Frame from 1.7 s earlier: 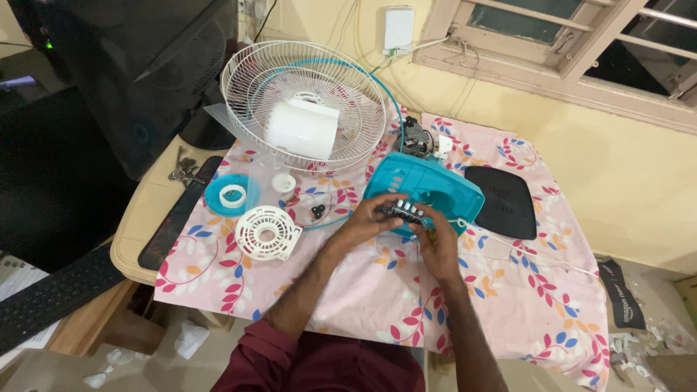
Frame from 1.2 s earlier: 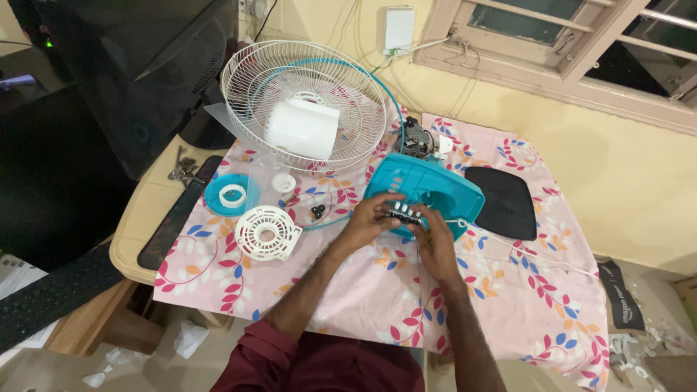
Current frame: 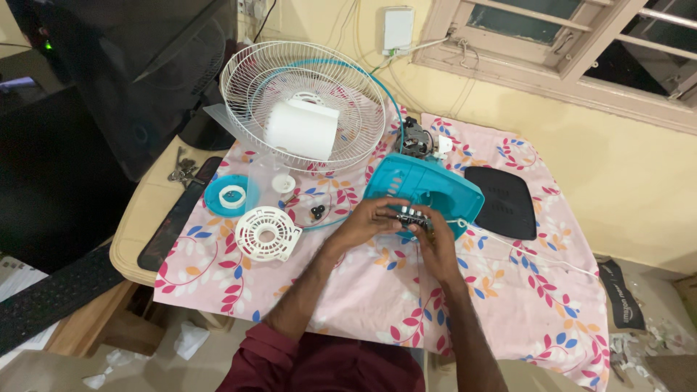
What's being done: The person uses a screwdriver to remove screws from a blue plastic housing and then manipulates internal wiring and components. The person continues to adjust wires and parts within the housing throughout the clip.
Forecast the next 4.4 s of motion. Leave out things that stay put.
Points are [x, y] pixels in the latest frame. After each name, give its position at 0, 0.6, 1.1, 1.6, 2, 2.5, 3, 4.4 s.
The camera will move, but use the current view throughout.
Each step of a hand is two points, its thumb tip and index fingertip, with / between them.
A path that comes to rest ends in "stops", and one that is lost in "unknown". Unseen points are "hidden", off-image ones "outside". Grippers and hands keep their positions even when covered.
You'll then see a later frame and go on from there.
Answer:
right hand: [410, 226]/[415, 210] [409, 229]/[416, 208] [407, 230]/[418, 208] [405, 235]/[415, 211] [411, 238]/[418, 214] [409, 234]/[417, 210] [410, 230]/[430, 212] [409, 235]/[417, 214]

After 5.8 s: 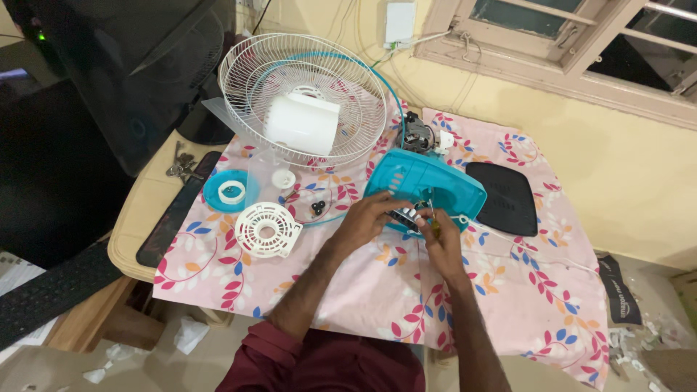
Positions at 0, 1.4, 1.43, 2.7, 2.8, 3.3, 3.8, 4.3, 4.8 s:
left hand: [382, 222]/[408, 204] [389, 220]/[404, 203] [389, 219]/[404, 203] [395, 219]/[404, 195] [396, 219]/[400, 193] [390, 221]/[396, 199] [385, 214]/[397, 192] [380, 212]/[395, 193] [381, 218]/[406, 197]
right hand: [420, 219]/[419, 215] [396, 239]/[414, 211] [397, 239]/[414, 211] [411, 224]/[425, 211] [413, 225]/[426, 214] [417, 224]/[425, 221] [419, 223]/[430, 221] [419, 224]/[424, 221] [427, 219]/[431, 222]

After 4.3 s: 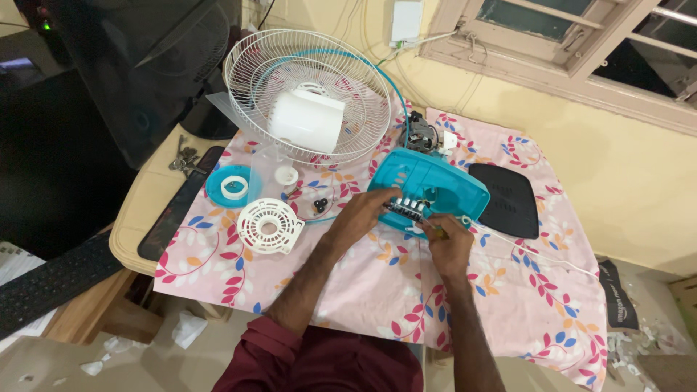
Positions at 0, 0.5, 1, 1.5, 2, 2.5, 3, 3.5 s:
right hand: [422, 224]/[427, 221] [430, 219]/[434, 223] [427, 222]/[431, 224] [429, 221]/[435, 222] [424, 221]/[434, 209] [421, 227]/[429, 204] [422, 230]/[418, 203] [426, 229]/[420, 201]

